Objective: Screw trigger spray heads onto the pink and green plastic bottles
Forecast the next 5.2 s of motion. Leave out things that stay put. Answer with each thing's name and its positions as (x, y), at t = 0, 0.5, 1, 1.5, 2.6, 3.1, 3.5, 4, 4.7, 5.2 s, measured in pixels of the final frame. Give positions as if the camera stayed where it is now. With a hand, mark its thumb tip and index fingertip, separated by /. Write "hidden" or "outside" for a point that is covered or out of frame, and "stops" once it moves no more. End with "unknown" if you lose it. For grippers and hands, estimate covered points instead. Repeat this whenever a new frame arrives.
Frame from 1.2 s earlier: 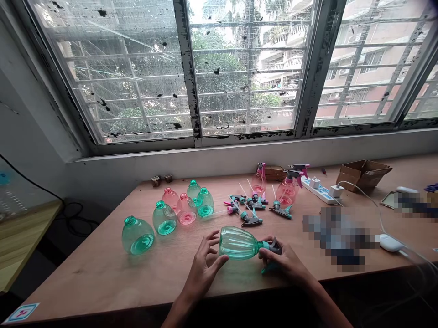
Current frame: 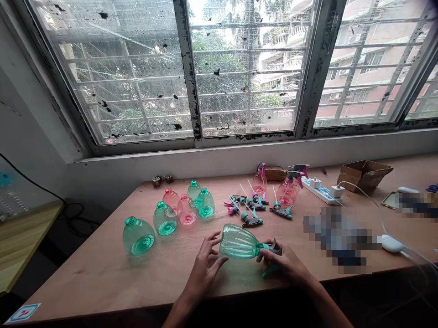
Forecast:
green plastic bottle: (239, 242) (240, 244) (240, 243) (240, 244) (239, 245) (240, 247) (243, 252) (242, 251) (273, 215) (320, 194)
teal and grey trigger spray head: (273, 249) (273, 249) (274, 248) (273, 248) (273, 249) (273, 250) (273, 253) (273, 253) (310, 220) (342, 181)
left hand: (227, 256)/(227, 239) (229, 260)/(227, 243) (228, 258)/(228, 244) (230, 261)/(227, 245) (229, 259)/(228, 242) (228, 258)/(222, 235) (233, 268)/(223, 234) (237, 271)/(228, 238) (234, 265)/(224, 232) (234, 266)/(231, 241)
right hand: (261, 250)/(260, 250) (261, 250)/(261, 250) (262, 248)/(263, 250) (261, 248)/(261, 251) (262, 248)/(262, 252) (261, 249)/(262, 252) (265, 241)/(263, 251) (264, 234)/(261, 245) (309, 216)/(306, 213) (336, 179)/(339, 176)

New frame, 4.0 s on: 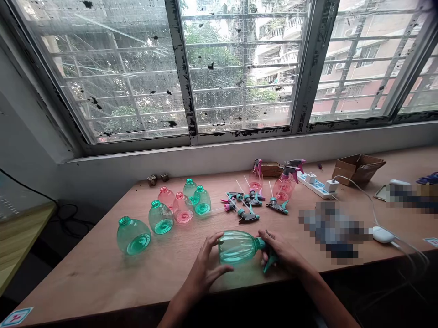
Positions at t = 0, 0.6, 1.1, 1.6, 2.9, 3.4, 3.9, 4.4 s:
green plastic bottle: (238, 248) (268, 212) (315, 190) (302, 192) stops
teal and grey trigger spray head: (269, 249) (304, 216) (336, 176) (307, 172) stops
green plastic bottle: (161, 219) (161, 219) (161, 219) (161, 219) (164, 217) (190, 241) (224, 248) (221, 241)
teal and grey trigger spray head: (248, 218) (248, 218) (248, 218) (248, 218) (248, 218) (248, 218) (248, 218) (263, 226)
left hand: (233, 268)/(224, 235) (230, 262)/(220, 230) (231, 263)/(228, 239) (230, 263)/(229, 242) (169, 203)/(163, 193) (200, 232)/(184, 214) (233, 259)/(214, 231) (227, 256)/(211, 231)
right hand: (260, 230)/(257, 242) (304, 212)/(301, 209) (331, 174)/(335, 171) (304, 165)/(310, 169) (269, 237)/(267, 229) (269, 237)/(266, 226) (247, 242)/(246, 221) (263, 231)/(258, 220)

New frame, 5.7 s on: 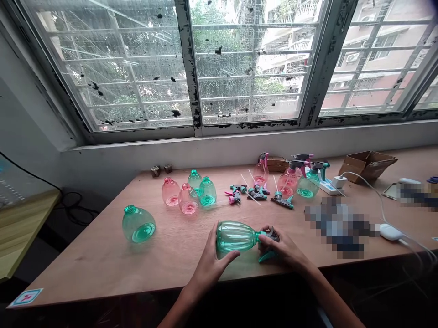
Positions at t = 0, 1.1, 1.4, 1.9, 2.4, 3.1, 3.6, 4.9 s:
left hand: (237, 250)/(220, 220) (229, 243)/(225, 222) (234, 246)/(221, 220) (236, 250)/(222, 220) (238, 251)/(226, 221) (235, 246)/(226, 221) (236, 249)/(226, 222) (233, 246)/(225, 221)

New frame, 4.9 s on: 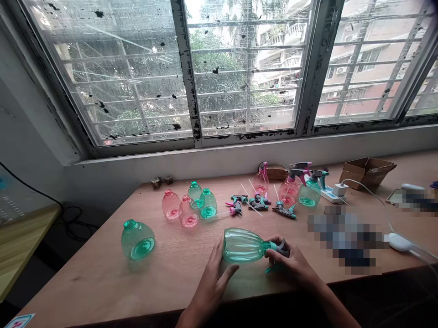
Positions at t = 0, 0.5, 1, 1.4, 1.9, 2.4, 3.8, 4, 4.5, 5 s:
left hand: (235, 262)/(227, 234) (234, 261)/(226, 235) (235, 263)/(226, 233) (238, 263)/(228, 234) (238, 263)/(226, 232) (237, 266)/(226, 234) (242, 276)/(224, 237) (239, 270)/(226, 236) (238, 271)/(225, 235) (236, 267)/(225, 234)

